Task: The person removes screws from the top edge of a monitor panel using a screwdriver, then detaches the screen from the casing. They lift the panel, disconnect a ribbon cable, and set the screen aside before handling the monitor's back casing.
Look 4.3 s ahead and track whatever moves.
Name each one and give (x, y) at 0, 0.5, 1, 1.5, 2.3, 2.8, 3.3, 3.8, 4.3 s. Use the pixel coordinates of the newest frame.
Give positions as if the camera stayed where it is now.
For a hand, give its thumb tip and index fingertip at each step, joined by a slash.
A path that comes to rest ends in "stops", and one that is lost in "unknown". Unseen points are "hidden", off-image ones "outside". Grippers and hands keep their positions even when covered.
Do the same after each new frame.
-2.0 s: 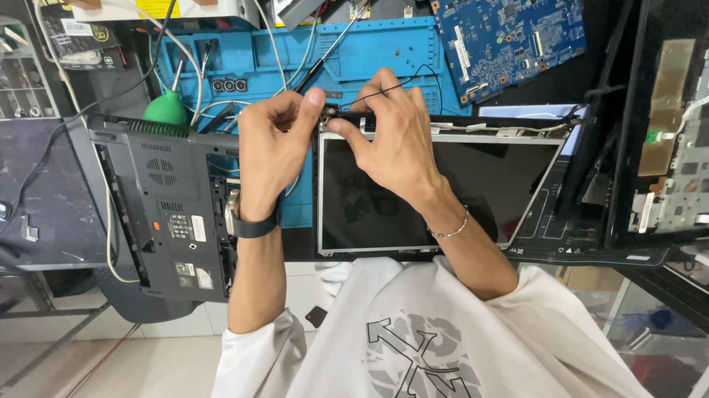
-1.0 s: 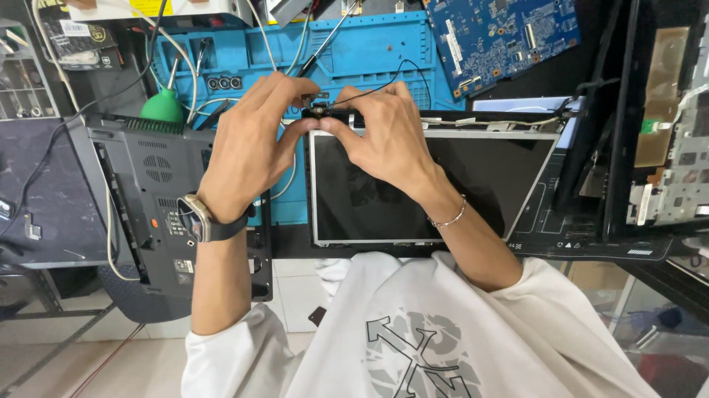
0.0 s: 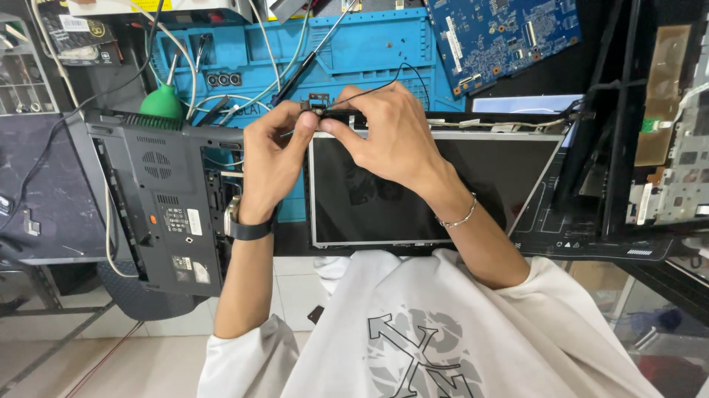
laptop screen panel in black lid: (430, 182) (435, 172) (438, 168) (415, 176) (422, 173) stops
black-handled screwdriver: (311, 55) (311, 55) (318, 55) (258, 91) (541, 160) (522, 160) (514, 170) (463, 194) (415, 217)
left hand: (317, 118)/(318, 119) (321, 105)/(317, 102) (301, 90)/(289, 87) (232, 132)/(234, 131) (489, 158)/(492, 152) (467, 152)/(465, 148) (457, 158)/(458, 156) (410, 179)/(411, 176) (370, 199)/(370, 197)
right hand: (325, 125)/(330, 109) (340, 103)/(353, 93) (360, 86)/(369, 78) (335, 122)/(339, 105) (499, 209)/(501, 201) (527, 193)/(536, 186) (527, 194)/(551, 176) (497, 202)/(504, 188) (469, 210)/(474, 206)

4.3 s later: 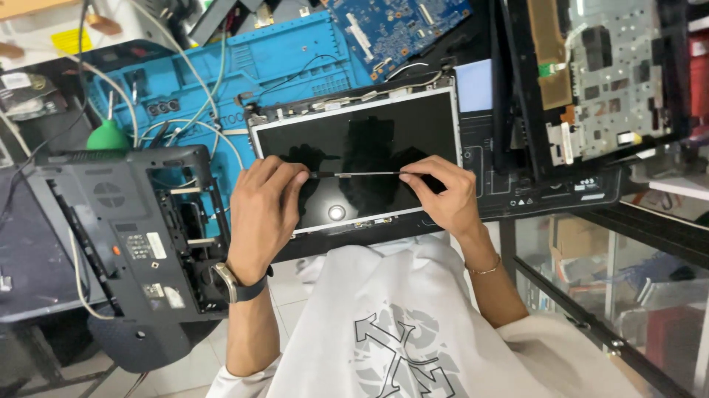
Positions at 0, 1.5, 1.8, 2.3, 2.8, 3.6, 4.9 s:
black-handled screwdriver: (332, 175) (240, 186) (214, 138) (229, 120) (243, 114) hidden hidden
left hand: (301, 174)/(300, 172) (229, 198)/(219, 196) (210, 145)/(192, 161) (225, 131)/(216, 132) (239, 130)/(216, 125) (243, 125)/(240, 114) (244, 123)/(219, 117)
right hand: (406, 174)/(407, 169) (306, 175)/(302, 163) (285, 163)/(268, 130) (282, 164)/(269, 133) (289, 166)/(264, 135) (290, 166)/(265, 133) (296, 173)/(280, 146)

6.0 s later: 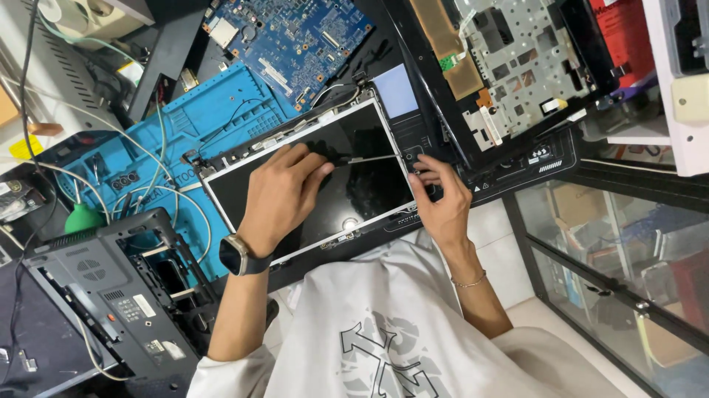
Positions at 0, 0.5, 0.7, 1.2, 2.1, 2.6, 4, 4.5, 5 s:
black-handled screwdriver: (346, 161) (280, 211) (254, 223) (202, 254) (169, 279) (99, 287) (123, 189) (127, 195) (113, 211)
left hand: (328, 169)/(320, 169) (294, 202)/(286, 203) (280, 211)/(272, 212) (257, 225)/(249, 229) (252, 242)/(245, 236) (192, 256)/(183, 260) (154, 200)/(152, 191) (157, 195)/(155, 180) (156, 199)/(150, 203)
right hand: (413, 174)/(420, 157) (381, 185)/(379, 178) (374, 186)/(371, 182) (354, 199)/(351, 192) (342, 210)/(342, 207) (282, 223)/(264, 201) (244, 220)/(214, 182) stops

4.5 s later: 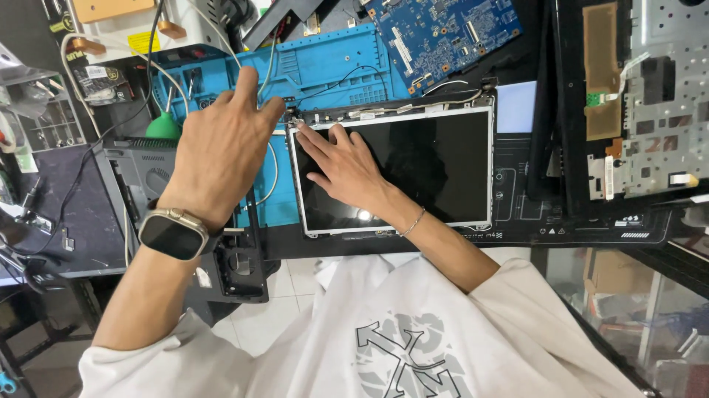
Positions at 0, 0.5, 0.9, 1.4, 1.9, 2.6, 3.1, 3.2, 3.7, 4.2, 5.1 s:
laptop screen panel in black lid: (394, 172) (394, 172) (394, 172) (394, 172) (394, 172) (388, 181) (384, 197) (376, 205) (368, 225) (376, 227) (376, 253)
black-handled screwdriver: (277, 119) (259, 127) (245, 133) (228, 141) (256, 155) (247, 182) stops
left hand: (260, 127)/(264, 111) (253, 129)/(247, 131) (259, 131)/(254, 132) (234, 143)/(217, 148) (276, 171)/(269, 183) (298, 184)/(284, 177) (259, 178)/(253, 168) (236, 176)/(240, 157) (210, 202)/(246, 188) (199, 232)/(248, 221) (184, 321)/(232, 250)
right hand: (312, 181)/(300, 135) (312, 182)/(301, 135) (312, 181)/(299, 135) (310, 180)/(299, 136) (396, 166)/(396, 144) (487, 153)/(519, 120) (510, 167)/(527, 146) (512, 173)/(530, 151) (568, 209)/(532, 175) (570, 225)/(547, 196) (600, 331)/(537, 238)

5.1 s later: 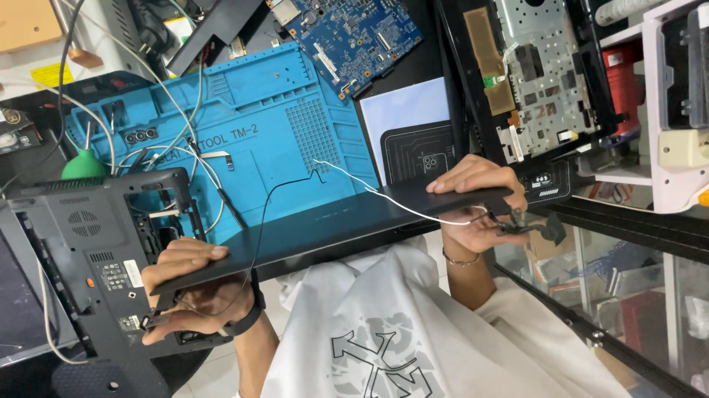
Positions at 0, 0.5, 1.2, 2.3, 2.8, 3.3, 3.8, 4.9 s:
laptop screen panel in black lid: (338, 229) (345, 231) (343, 217) (327, 193) stops
left hand: (152, 348)/(193, 266) (155, 362)/(197, 273) (130, 259)/(187, 236) (187, 149)/(201, 181) (195, 155)/(219, 161) (215, 162)/(193, 135) (207, 153)/(202, 129) (219, 151)/(205, 136)
right hand: (529, 245)/(467, 188) (537, 276)/(499, 208) (520, 180)/(499, 151) (409, 109)/(412, 125) (404, 115)/(399, 124) (409, 112)/(405, 123) (413, 111)/(411, 123) (410, 112)/(405, 122)

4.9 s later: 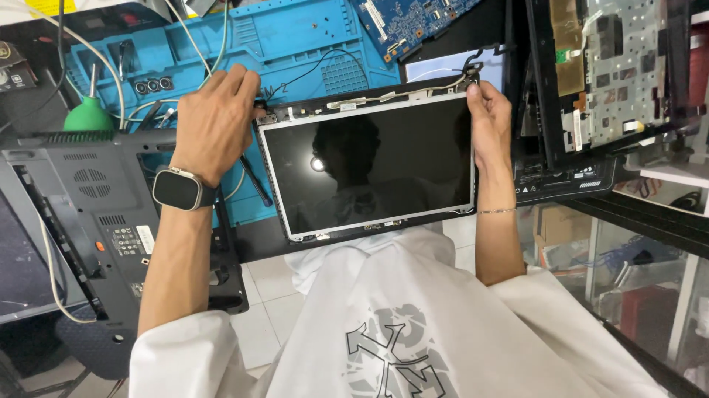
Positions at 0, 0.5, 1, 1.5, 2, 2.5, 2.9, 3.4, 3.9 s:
laptop screen panel in black lid: (370, 164) (370, 163) (376, 165) (373, 166) (373, 162) (391, 184) (398, 185) (398, 185) (391, 186)
left hand: (260, 112)/(249, 93) (259, 110)/(253, 98) (250, 113)/(255, 106) (244, 121)/(250, 117) (249, 114)/(250, 105) (440, 165)/(445, 107) (508, 92)/(517, 69) (504, 100)/(517, 79) (498, 123)/(502, 110)
right hand: (470, 87)/(461, 98) (468, 85)/(459, 98) (469, 83)/(457, 86) (466, 80)/(454, 89) (450, 101)/(453, 78) (478, 129)/(488, 96) (477, 131)/(490, 96) (472, 135)/(484, 100) (464, 142)/(477, 109)

